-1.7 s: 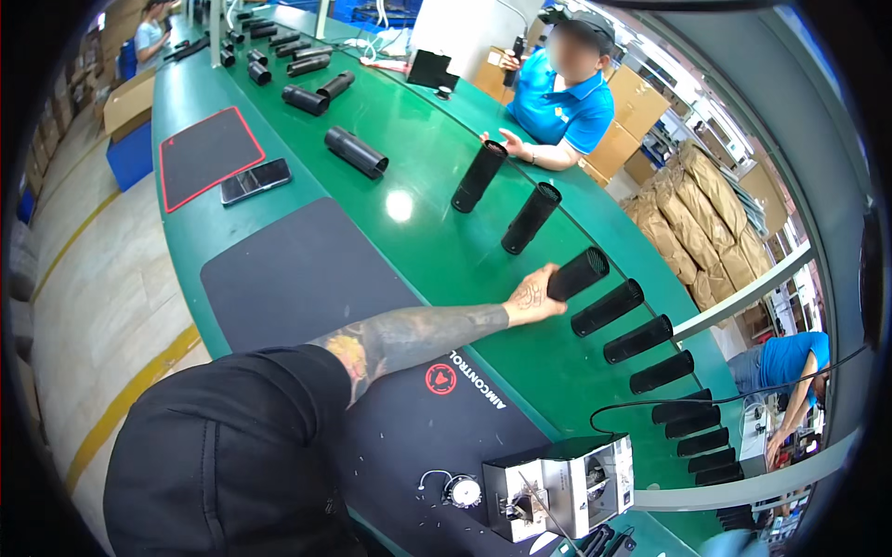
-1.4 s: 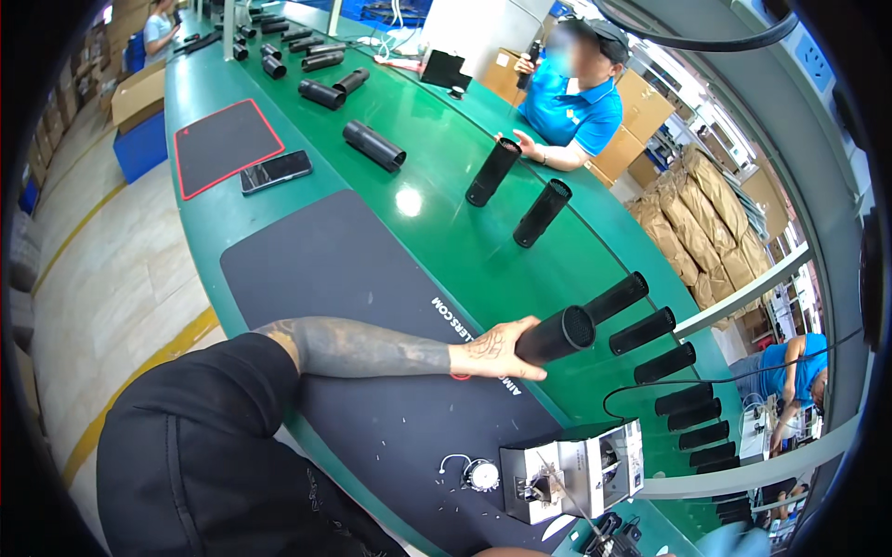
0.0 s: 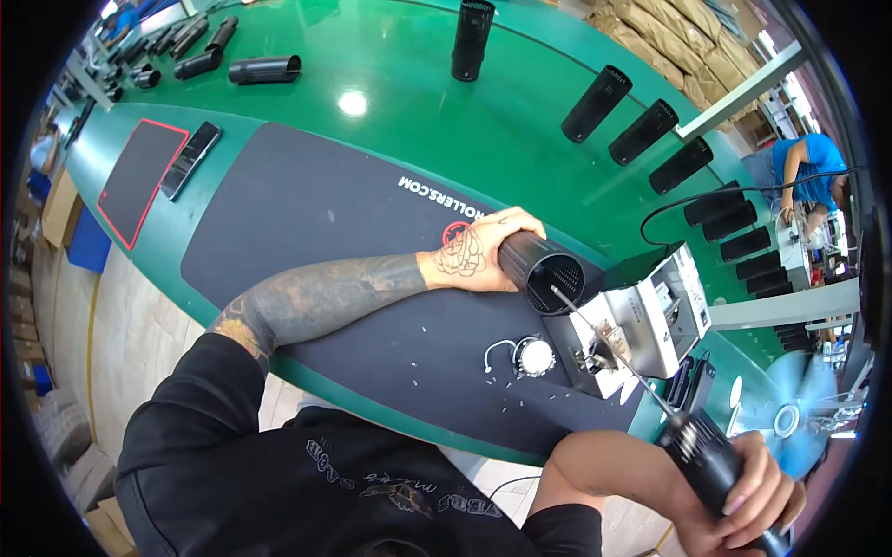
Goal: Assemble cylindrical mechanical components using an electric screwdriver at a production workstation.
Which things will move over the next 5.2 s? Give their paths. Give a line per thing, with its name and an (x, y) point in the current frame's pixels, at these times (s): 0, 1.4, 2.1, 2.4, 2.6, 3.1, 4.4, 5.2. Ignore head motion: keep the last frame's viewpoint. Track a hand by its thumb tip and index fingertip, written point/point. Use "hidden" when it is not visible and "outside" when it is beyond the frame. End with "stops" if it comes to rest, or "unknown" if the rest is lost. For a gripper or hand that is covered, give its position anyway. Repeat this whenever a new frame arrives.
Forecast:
black electric screwdriver: (718, 476) (706, 403) (742, 441) (731, 431) (731, 470) (711, 399) (743, 426) (704, 402)
left hand: (528, 278)/(541, 239) (524, 289)/(546, 248) (524, 269)/(537, 220) (523, 273)/(535, 225) (526, 275)/(538, 227) (520, 279)/(538, 229) (522, 269)/(535, 222) (528, 276)/(541, 233)

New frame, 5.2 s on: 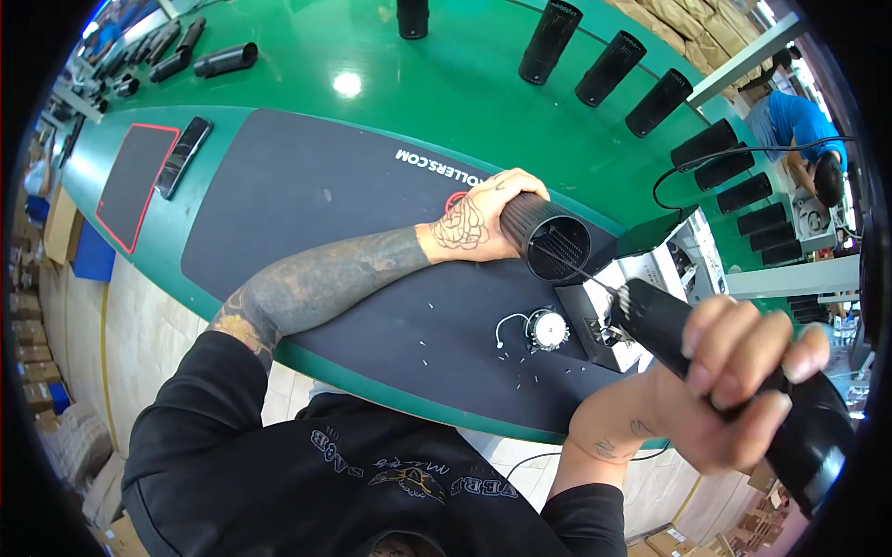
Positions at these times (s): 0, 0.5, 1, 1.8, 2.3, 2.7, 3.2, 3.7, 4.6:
black electric screwdriver: (736, 383) (728, 356) (768, 432) (731, 374) (733, 366) (729, 352) (769, 365) (756, 436) hidden
black cylindrical housing: (545, 237) (546, 228) (566, 219) (535, 230) (532, 227) (536, 219) (486, 169) (349, 79) (319, 80)
left hand: (538, 244)/(549, 198) (538, 240)/(549, 193) (530, 232)/(546, 180) (534, 238)/(541, 188) (533, 240)/(541, 189) (533, 236)/(540, 184) (486, 165)/(508, 136) (364, 92)/(369, 57) (393, 81)/(361, 65)
right hand: (765, 436)/(800, 370) (706, 342)/(759, 319) (813, 469)/(828, 429) (765, 417)/(797, 351) (749, 379)/(777, 334) (723, 342)/(755, 311) (800, 342)/(807, 326) unknown

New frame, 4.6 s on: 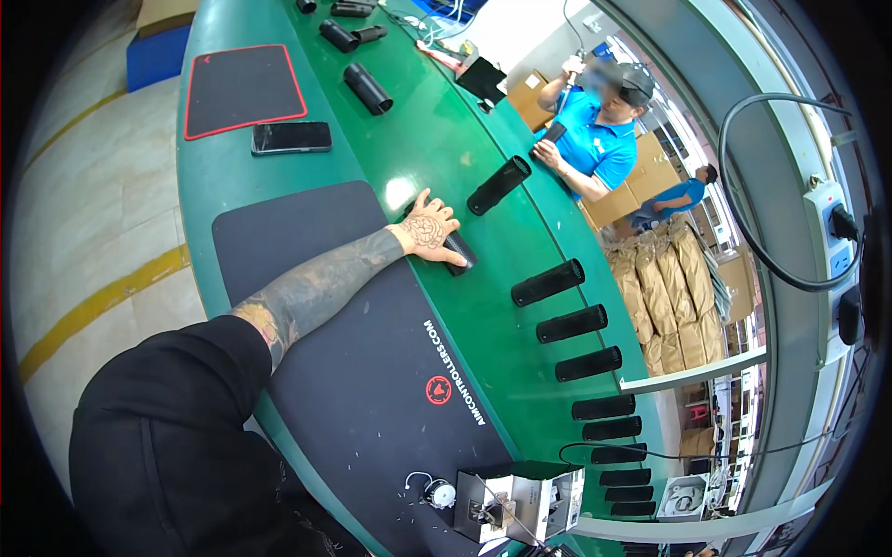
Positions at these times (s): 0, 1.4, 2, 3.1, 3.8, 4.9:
black electric screwdriver: hidden hidden (565, 549) outside outside outside
black cylindrical housing: (447, 244) (454, 201) stops
black cylindrical housing: (548, 283) (548, 283) (548, 259) (467, 369) (474, 374) (479, 374)
left hand: (461, 263)/(451, 228) (485, 258)/(491, 249) (545, 289)/(531, 245) (458, 397)/(472, 354) (459, 406)/(476, 367) (458, 396)/(472, 358)

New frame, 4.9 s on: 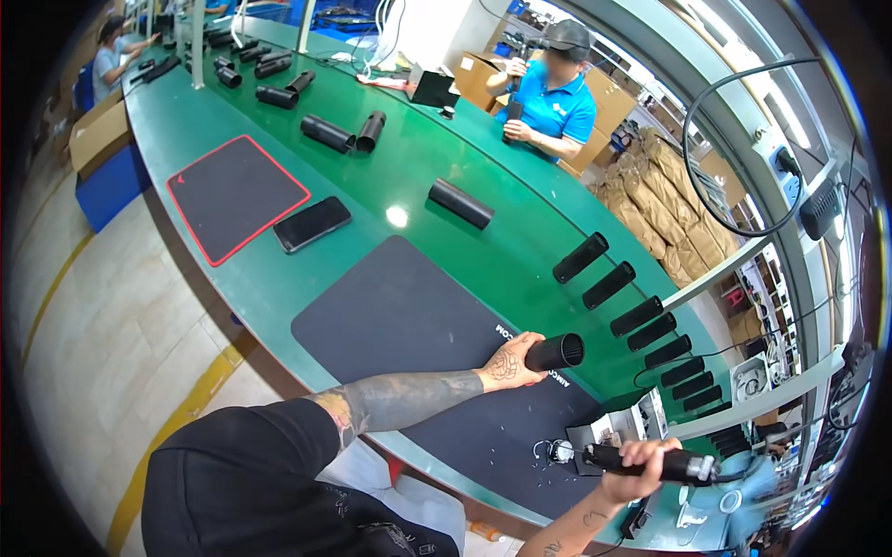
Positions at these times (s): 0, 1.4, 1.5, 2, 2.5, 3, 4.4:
black electric screwdriver: (652, 464) (694, 461) (690, 457) (692, 455) (680, 468) (675, 446) (694, 451)
black cylindrical housing: (555, 352) (594, 383) (589, 392) (580, 405) (581, 414) (585, 410) (583, 402)
left hand: (546, 375)/(544, 342) (577, 405)/(585, 369) (573, 408)/(583, 371) (566, 414)/(583, 388) (565, 419)/(584, 393) (567, 418)/(585, 392) (567, 412)/(585, 382)
right hand: (658, 453)/(667, 447) (726, 461)/(727, 453) (720, 455)/(721, 450) (723, 453)/(728, 437) (713, 494)/(724, 467) (676, 450)/(694, 436) (703, 445)/(714, 435)

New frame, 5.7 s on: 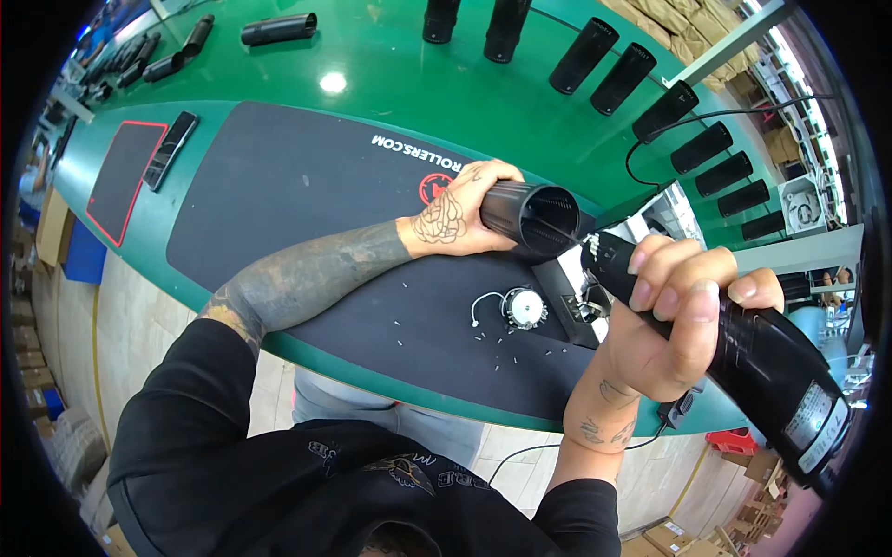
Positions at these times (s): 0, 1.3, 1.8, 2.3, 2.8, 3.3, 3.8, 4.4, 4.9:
black electric screwdriver: (718, 341) (711, 359) (717, 349) (760, 368) (724, 419) (698, 357) (774, 399) (781, 387) (784, 399)
black cylindrical housing: (530, 214) (526, 226) (528, 221) (530, 218) (518, 225) (521, 213) (384, 69) (320, 77) (320, 77)
black cylindrical housing: (507, 28) (507, 28) (507, 28) (507, 28) (507, 28) (507, 28) (507, 28) (507, 28) outside
left hand: (512, 242)/(523, 185) (521, 242)/(528, 186) (520, 241)/(532, 186) (513, 232)/(524, 179) (515, 240)/(521, 186) (519, 234)/(522, 180) (359, 77)/(380, 45) (469, 74)/(462, 38) (491, 25)/(458, 10)
right hand: (707, 307)/(750, 291) (719, 348)/(764, 326) (706, 328)/(761, 313) (804, 364)/(816, 328) (771, 495)/(802, 453) (642, 335)/(725, 313) (813, 417)/(832, 380) (828, 411)/(838, 327) unknown

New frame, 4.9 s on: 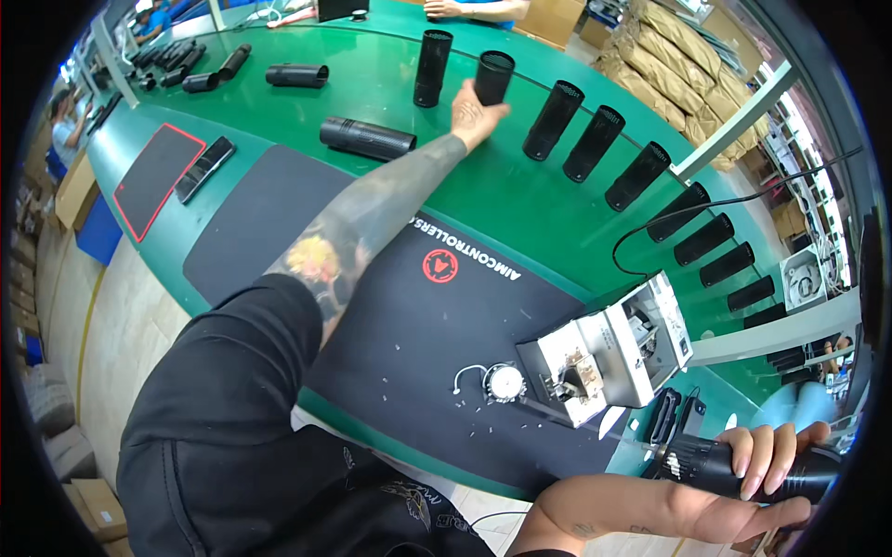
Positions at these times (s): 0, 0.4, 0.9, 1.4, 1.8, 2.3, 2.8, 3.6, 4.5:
black electric screwdriver: (746, 469) (679, 541) (649, 484) (632, 463) (714, 498) (702, 509) (632, 456) (675, 431) (692, 513)
black cylindrical housing: (491, 81) (482, 320) (498, 332) (494, 329) (502, 296) (488, 318) (497, 314) (502, 322) (485, 325)
left hand: (509, 107)/(481, 88) (510, 316)/(521, 269) (511, 326)/(525, 286) (506, 328)/(524, 286) (504, 301)/(516, 245) (502, 313)/(516, 271) (499, 317)/(519, 275) (498, 317)/(517, 270) (502, 321)/(510, 274)

